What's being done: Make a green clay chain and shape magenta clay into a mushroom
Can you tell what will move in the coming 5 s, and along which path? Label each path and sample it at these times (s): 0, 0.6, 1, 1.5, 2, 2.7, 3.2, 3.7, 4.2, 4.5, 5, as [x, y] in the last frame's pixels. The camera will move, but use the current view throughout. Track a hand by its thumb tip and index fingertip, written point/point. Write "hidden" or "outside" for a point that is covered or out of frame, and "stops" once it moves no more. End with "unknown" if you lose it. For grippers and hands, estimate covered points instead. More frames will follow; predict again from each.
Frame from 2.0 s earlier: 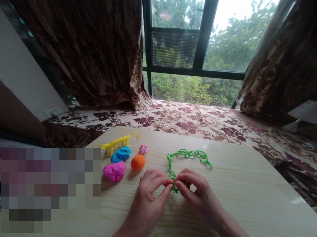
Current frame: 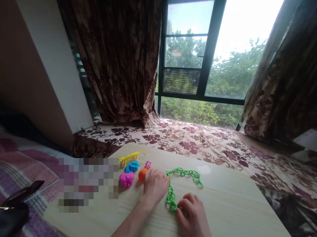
thin green clay strip: hidden [143, 209] [150, 204] [159, 199] [161, 207] [155, 202] [161, 213] [171, 206] [174, 209] [170, 207] [166, 210]
left hand: [168, 176]/[165, 181] [164, 164]/[164, 164] [153, 192]/[155, 195] [152, 208]/[153, 216] [157, 211]/[158, 218] [152, 197]/[154, 192] [161, 207]/[164, 205] [169, 201]/[165, 191] [173, 203]/[171, 196] [168, 199]/[169, 197] [162, 200]/[166, 197]
right hand: [179, 208]/[179, 208] [190, 201]/[187, 196] [188, 201]/[184, 200] [163, 206]/[163, 193] [162, 207]/[160, 207] [163, 200]/[159, 205] [170, 203]/[168, 202] [176, 202]/[175, 201] [182, 198]/[178, 197] [178, 200]/[175, 200] [173, 202]/[171, 201]

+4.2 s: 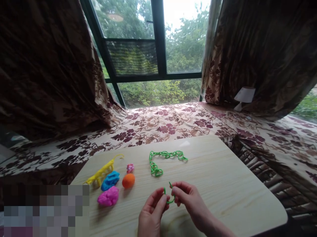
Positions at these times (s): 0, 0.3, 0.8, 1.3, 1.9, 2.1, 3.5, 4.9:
green clay chain: [163, 155] [163, 155] [163, 155] [163, 155] [163, 155] [162, 154] [166, 167] [165, 169]
thin green clay strip: [169, 201] [166, 203] [162, 207] [163, 203] [198, 167] [205, 161] [175, 195] [173, 196]
left hand: [168, 197]/[164, 190] [162, 197]/[161, 193] [156, 202]/[159, 195] [160, 198]/[161, 194] [178, 167]/[180, 165] [184, 160]/[187, 160] [170, 198]/[173, 189] [163, 210]/[164, 205]
right hand: [174, 188]/[171, 188] [171, 192]/[168, 192] [167, 196]/[165, 195] [169, 193]/[167, 193] [199, 161]/[195, 160] [208, 155]/[205, 153] [179, 196]/[176, 198] [192, 187]/[184, 183]

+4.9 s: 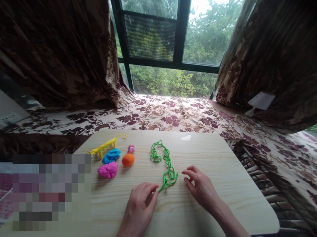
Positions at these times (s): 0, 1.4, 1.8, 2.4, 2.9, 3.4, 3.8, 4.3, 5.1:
green clay chain: [165, 157] [162, 158] [163, 158] [163, 157] [163, 157] [163, 158] [162, 158] [162, 158] [160, 161]
thin green clay strip: [169, 183] [163, 182] [163, 183] [163, 182] [163, 182] [164, 186] [161, 192] [161, 194] [154, 197]
left hand: [158, 194]/[159, 189] [157, 182]/[160, 177] [161, 181]/[160, 176] [161, 183]/[162, 178] [162, 184]/[162, 185] [161, 186]/[164, 185] [157, 196]/[163, 192] [157, 199]/[163, 198] [142, 202]/[146, 194]
right hand: [189, 179]/[182, 174] [167, 185]/[165, 183] [168, 182]/[166, 183] [168, 181]/[166, 181] [167, 186]/[164, 185] [168, 186]/[164, 190] [174, 189]/[170, 180] [176, 188]/[172, 190] [163, 172]/[161, 175]

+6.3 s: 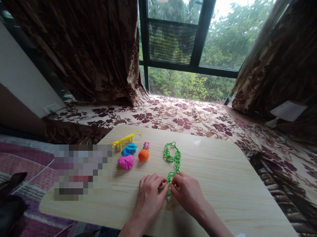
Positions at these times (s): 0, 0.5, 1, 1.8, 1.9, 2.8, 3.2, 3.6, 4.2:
left hand: [167, 184]/[168, 184] [166, 184]/[166, 188] [164, 186]/[168, 187] [165, 185]/[167, 188] [165, 185]/[166, 188] [160, 191]/[160, 194] [157, 193]/[158, 196] [159, 194]/[160, 196] [156, 191]/[157, 194]
right hand: [175, 184]/[175, 187] [177, 184]/[176, 188] [173, 185]/[171, 188] [178, 182]/[169, 179] [175, 179]/[171, 180] [176, 193]/[169, 194] [174, 192]/[170, 194] [175, 186]/[166, 182] [171, 187]/[169, 188]

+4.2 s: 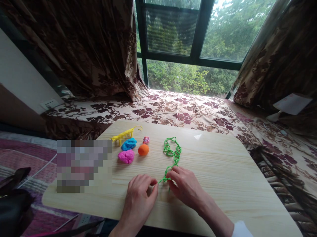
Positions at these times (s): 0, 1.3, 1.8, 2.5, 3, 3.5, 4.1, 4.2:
thin green clay strip: [164, 180] [166, 179] [171, 175] [169, 176] [170, 176] [171, 174] [169, 176] [170, 177]
left hand: [156, 185]/[156, 187] [156, 187]/[157, 188] [170, 176]/[171, 179] [167, 175]/[167, 172] [168, 175]/[168, 174] [168, 176]/[168, 176] stops
right hand: [171, 181]/[169, 181] [177, 187]/[172, 188] [174, 185]/[173, 190] [171, 186]/[172, 189] [174, 176]/[172, 178] [176, 170]/[174, 172] [172, 179]/[171, 180] [172, 180]/[171, 181]

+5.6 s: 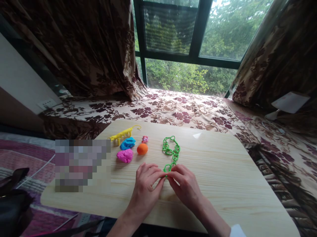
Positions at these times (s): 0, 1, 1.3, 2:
thin green clay strip: [166, 176] [163, 179] [159, 177] [159, 177]
left hand: [163, 178]/[169, 175] [158, 180]/[166, 178] [150, 189]/[159, 181] [145, 192]/[149, 183]
right hand: [170, 177]/[165, 177] [168, 184]/[164, 180] [182, 175]/[175, 173] [177, 151]/[178, 153]

